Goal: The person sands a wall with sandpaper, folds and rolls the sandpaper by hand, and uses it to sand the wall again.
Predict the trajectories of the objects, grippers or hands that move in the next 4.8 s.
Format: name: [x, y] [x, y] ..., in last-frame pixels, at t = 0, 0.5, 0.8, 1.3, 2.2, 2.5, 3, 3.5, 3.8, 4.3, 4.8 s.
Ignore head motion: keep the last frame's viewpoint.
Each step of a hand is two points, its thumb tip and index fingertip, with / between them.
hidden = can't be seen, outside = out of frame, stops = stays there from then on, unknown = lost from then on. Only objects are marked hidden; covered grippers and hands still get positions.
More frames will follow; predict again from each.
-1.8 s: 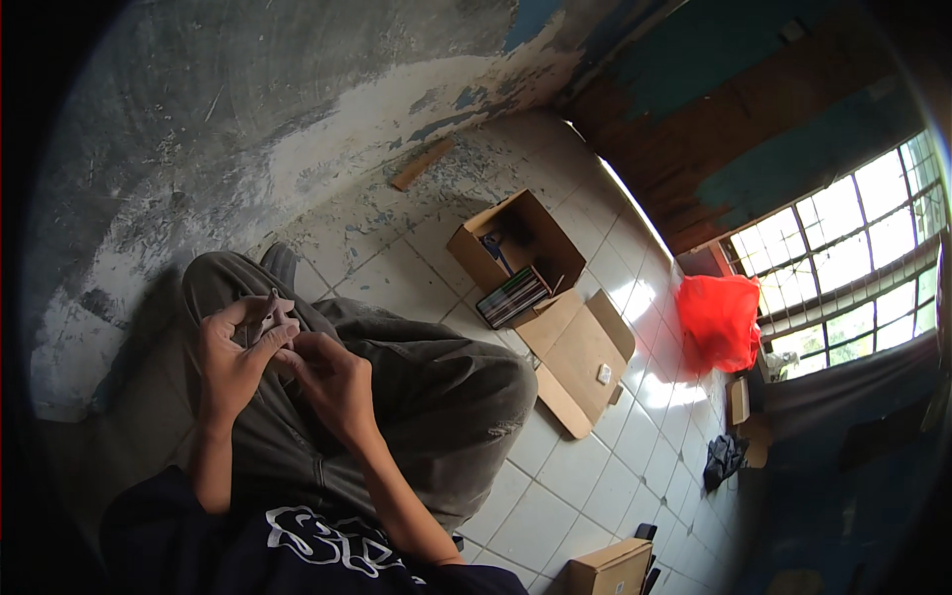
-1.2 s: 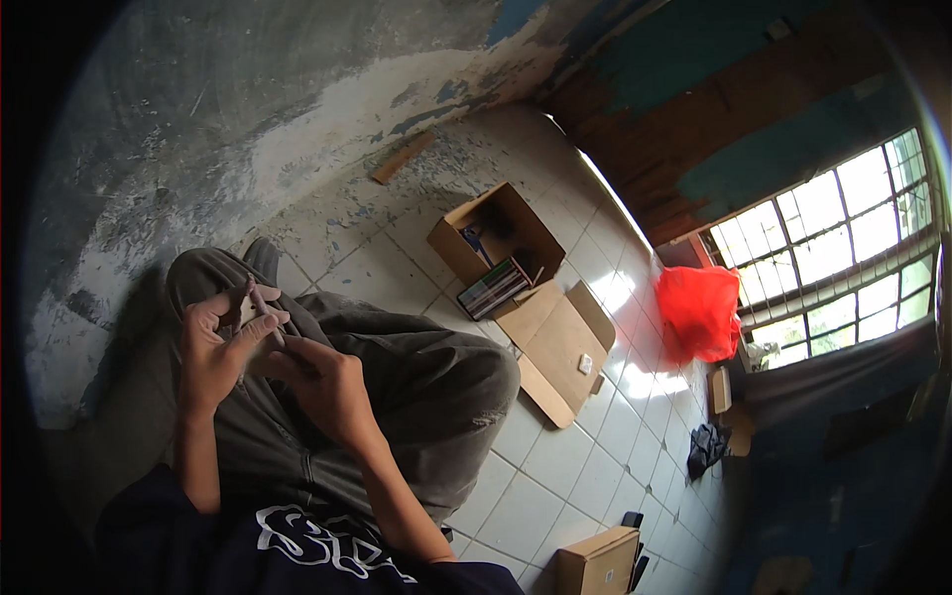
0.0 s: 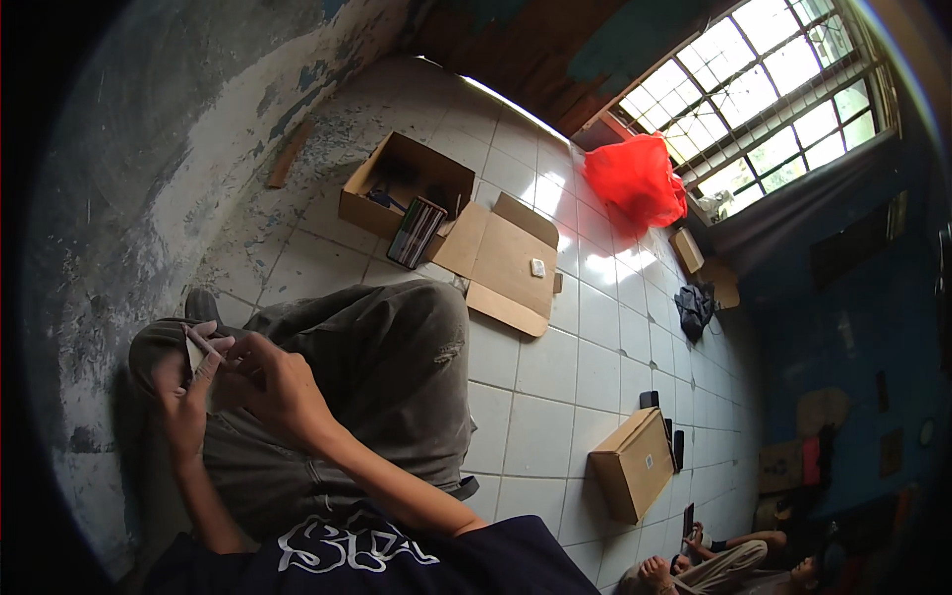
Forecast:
folded piece of sandpaper: [202, 351] [228, 337] [241, 340] [198, 336] [217, 326] [210, 336] [223, 323] [215, 340] [178, 330] [122, 371] [126, 331]
left hand: [212, 348]/[211, 321] [240, 342]/[233, 323] [236, 337]/[222, 315] [204, 324]/[198, 296] [208, 320]/[203, 290] [207, 332]/[206, 299] [224, 324]/[213, 287] [218, 341]/[208, 293] [180, 362]/[138, 313] [148, 410]/[149, 393] [150, 383]/[155, 347]
right hand: [234, 373]/[238, 345] [259, 365]/[269, 336] [270, 366]/[273, 363] [222, 368]/[233, 375] [229, 354]/[242, 354] [229, 366]/[235, 380] [233, 358]/[232, 358] [249, 373]/[243, 366] [219, 364]/[212, 350] [166, 402]/[168, 385] [195, 403]/[206, 408]

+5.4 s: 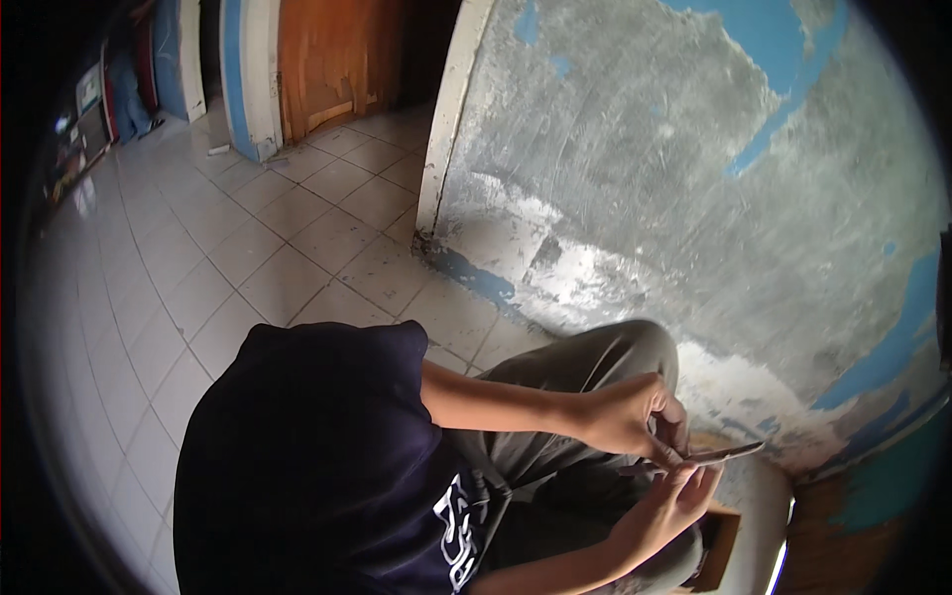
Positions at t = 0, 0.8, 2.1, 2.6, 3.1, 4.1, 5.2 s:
folded piece of sandpaper: [714, 457] [667, 441] [647, 394] [666, 415] [667, 412] [660, 415] [678, 409]
left hand: [676, 469]/[679, 456] [649, 430]/[649, 425] [637, 367]/[634, 366] [662, 388]/[662, 386] [670, 393]/[672, 385] [660, 398]/[661, 385] [677, 395]/[675, 386]
right hand: [690, 463]/[696, 444] [674, 461]/[685, 448] [654, 402]/[657, 401] [675, 438]/[667, 435] [663, 435]/[656, 432] [655, 438]/[643, 434] [673, 427]/[668, 422]

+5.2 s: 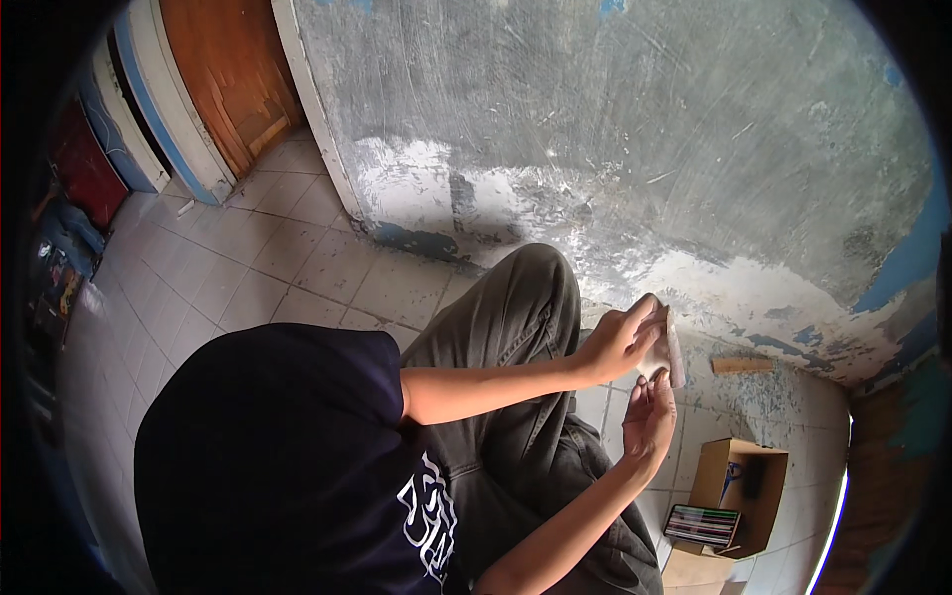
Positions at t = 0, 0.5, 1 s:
folded piece of sandpaper: [665, 348] [675, 369] [664, 353]
left hand: [656, 330]/[651, 318] [670, 368]/[676, 338] [660, 365]/[664, 337]

